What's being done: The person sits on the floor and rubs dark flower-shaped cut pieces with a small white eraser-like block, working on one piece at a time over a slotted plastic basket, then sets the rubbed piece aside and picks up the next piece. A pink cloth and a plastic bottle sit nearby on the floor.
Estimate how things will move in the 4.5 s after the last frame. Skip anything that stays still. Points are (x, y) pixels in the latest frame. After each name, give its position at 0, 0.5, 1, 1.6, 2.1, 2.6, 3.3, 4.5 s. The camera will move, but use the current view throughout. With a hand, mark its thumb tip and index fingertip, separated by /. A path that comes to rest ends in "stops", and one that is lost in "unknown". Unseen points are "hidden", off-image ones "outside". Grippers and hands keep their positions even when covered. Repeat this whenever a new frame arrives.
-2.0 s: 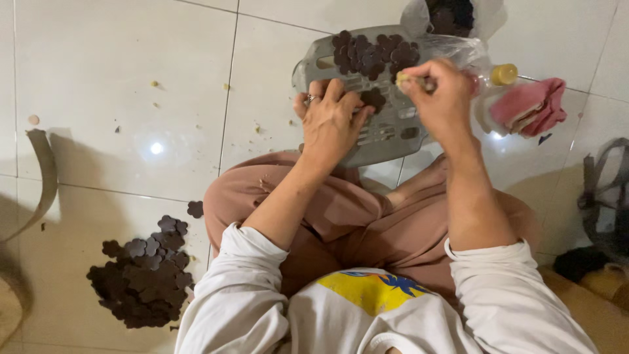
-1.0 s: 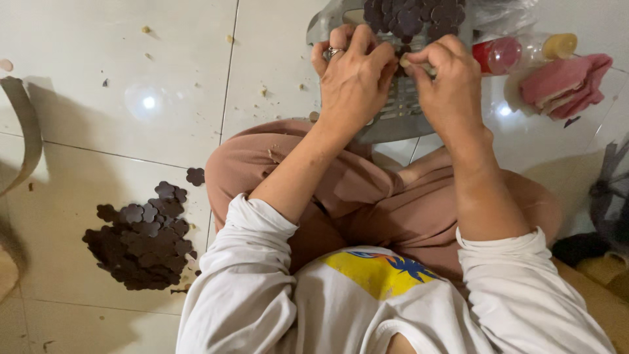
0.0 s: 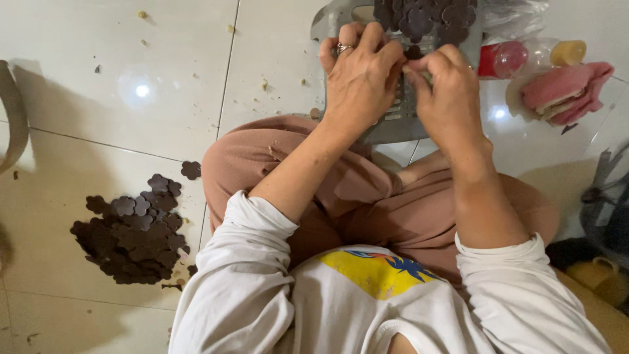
small pale yellow rubbing block: (447, 55) (492, 50) (496, 47) (411, 71) (481, 69) (577, 51) (568, 45) (570, 48)
plastic bottle with red label and yellow cap: (524, 57) (524, 57) (524, 57) (524, 57) (524, 57) (524, 57) (524, 57) (538, 64)
dark flower-shaped piece: (412, 55) (418, 67) (436, 76) (411, 85) (416, 80) (408, 79) (409, 75) (409, 81)
left hand: (397, 66)/(396, 63) (411, 91)/(414, 58) (429, 75)/(419, 72) (400, 75)/(398, 69) (401, 77)/(397, 76) (395, 75)/(389, 72) (395, 72)/(390, 70) (397, 80)/(392, 78)
right hand: (407, 72)/(413, 68) (500, 46)/(506, 35) (499, 44)/(510, 30) (419, 76)/(420, 71) (489, 74)/(496, 65) (578, 68)/(586, 61) (561, 49)/(578, 40) (498, 51)/(596, 27)

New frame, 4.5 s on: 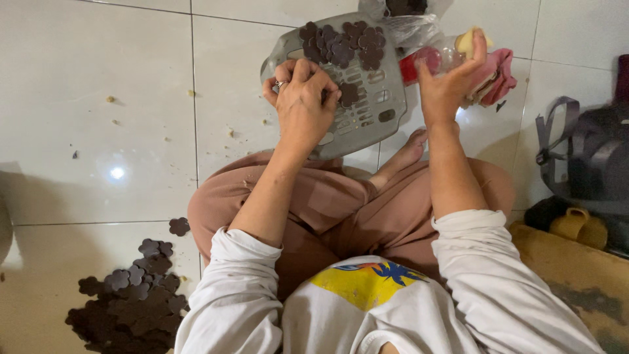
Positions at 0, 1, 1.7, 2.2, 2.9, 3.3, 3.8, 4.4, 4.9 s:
small pale yellow rubbing block: (470, 41) hidden hidden (527, 29) (493, 32) (484, 33) (475, 29) (360, 104) (378, 90)
plastic bottle with red label and yellow cap: (435, 59) (494, 17) (524, 25) (493, 39) (488, 52) (478, 52) (450, 39) stops
dark flower-shaped piece: (347, 94) (343, 98) (339, 100) (339, 100) (335, 100) (335, 97) (342, 98) stops
left hand: (337, 95)/(332, 95) (333, 100)/(327, 98) (328, 100)/(323, 99) (328, 101)/(322, 100) (325, 101)/(318, 101) (325, 100)/(319, 97) (332, 99)/(327, 95) stops
right hand: (417, 55)/(482, 21) (540, 26)/(519, 20) (554, 30)/(529, 16) (475, 30)/(557, 9) (471, 25)/(508, 4) (482, 29)/(492, 18) (481, 34)/(482, 25) (365, 102)/(362, 96) (381, 88)/(381, 79)

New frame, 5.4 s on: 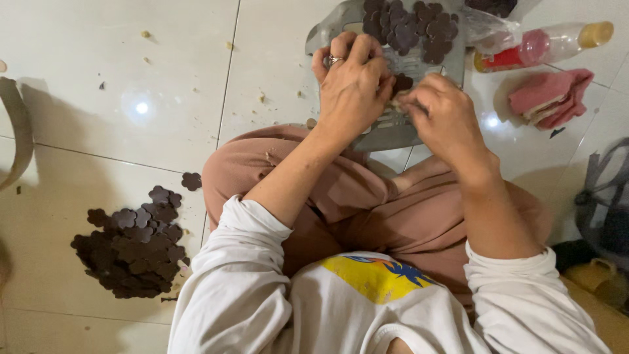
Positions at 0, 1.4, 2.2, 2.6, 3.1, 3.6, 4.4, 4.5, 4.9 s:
small pale yellow rubbing block: (399, 101) (426, 86) (407, 99) (445, 84) (420, 111) (425, 96) (398, 102) (399, 102) (427, 94)
left hand: (389, 79)/(381, 76) (397, 88)/(397, 87) (393, 90)/(392, 89) (398, 96)/(391, 93) (397, 94)/(390, 95) (391, 95)/(391, 94) stops
right hand: (404, 106)/(404, 99) (426, 87)/(433, 75) (409, 105)/(412, 99) (452, 78)/(452, 67) (422, 112)/(425, 105) (427, 94)/(429, 89) (401, 102)/(409, 98) (397, 106)/(405, 103) (429, 89)/(433, 82)

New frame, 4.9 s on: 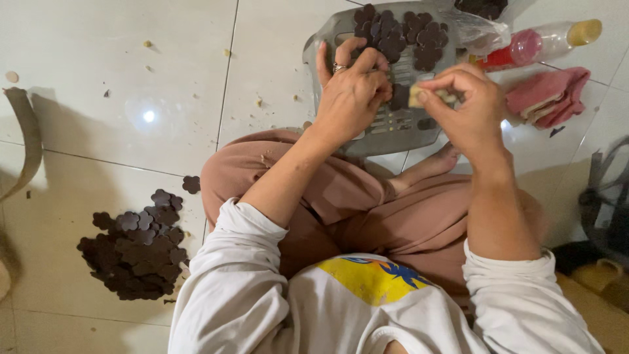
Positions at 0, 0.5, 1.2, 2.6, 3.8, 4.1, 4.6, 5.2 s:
small pale yellow rubbing block: (420, 96) (442, 99) (438, 76) (399, 93) (397, 84) (395, 80) (399, 79) (398, 84)
dark flower-shaped piece: (398, 96) (397, 99) (380, 90) (385, 96) (238, 88) hidden hidden hidden
left hand: (384, 94)/(383, 95) (383, 94)/(385, 95) (386, 99)/(389, 82) (380, 93)/(381, 85) (224, 87)/(223, 76) (106, 222)/(109, 201) (336, 46)/(344, 23) (373, 70)/(380, 65)
right hand: (421, 92)/(425, 85) (444, 95)/(446, 89) (439, 72)/(445, 62) (396, 91)/(398, 84) (398, 81)/(400, 75) (395, 79)/(398, 72) (399, 78)/(402, 71) (403, 82)/(405, 75)

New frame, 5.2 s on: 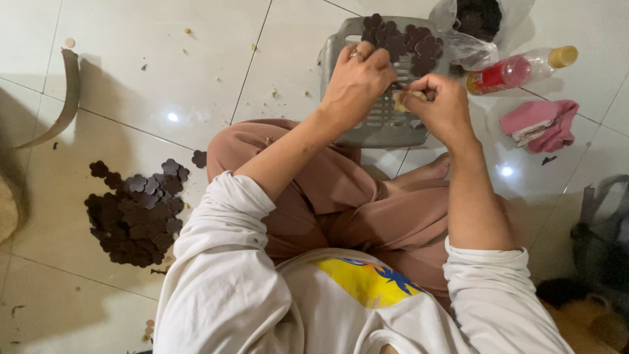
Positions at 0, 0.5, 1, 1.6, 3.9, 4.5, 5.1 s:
small pale yellow rubbing block: (403, 100) (419, 94) (424, 88) (422, 87) (402, 103) (389, 95) (395, 92)
dark flower-shaped piece: (395, 87) (385, 84) (385, 84) (385, 84) (385, 84) (379, 95) (385, 98)
large pile of dark flower-shaped pieces: (136, 216) (136, 216) (125, 214) (133, 196) (161, 136) stops
left hand: (380, 82)/(387, 78) (129, 111)/(102, 95) (132, 159)/(90, 157) (113, 194)/(96, 219) unknown
right hand: (407, 99)/(410, 93) (417, 92)/(422, 83) (427, 90)/(430, 76) (426, 87)/(426, 75) (400, 102)/(405, 95) (389, 98)/(392, 91) (398, 93)/(400, 87)

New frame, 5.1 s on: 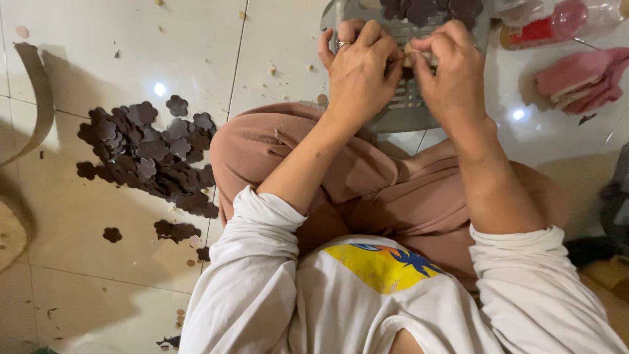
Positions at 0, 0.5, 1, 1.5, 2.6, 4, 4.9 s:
small pale yellow rubbing block: (414, 55) (412, 69) (417, 66) (478, 43) (431, 70) (443, 72) hidden
dark flower-shaped piece: (404, 67) (405, 64) (408, 64) (415, 65) (414, 73) (419, 69) (424, 65)
left hand: (396, 62)/(393, 59) (397, 63)/(395, 63) (397, 61)/(395, 59) (414, 78)/(404, 59) (405, 62)/(402, 61) (421, 78)/(412, 65) (415, 67)/(415, 59)
right hand: (418, 56)/(420, 49) (418, 68)/(420, 64) (421, 65)/(424, 61) (489, 39)/(492, 26) (431, 74)/(434, 64) (433, 71)/(438, 64) (430, 66)/(435, 63)

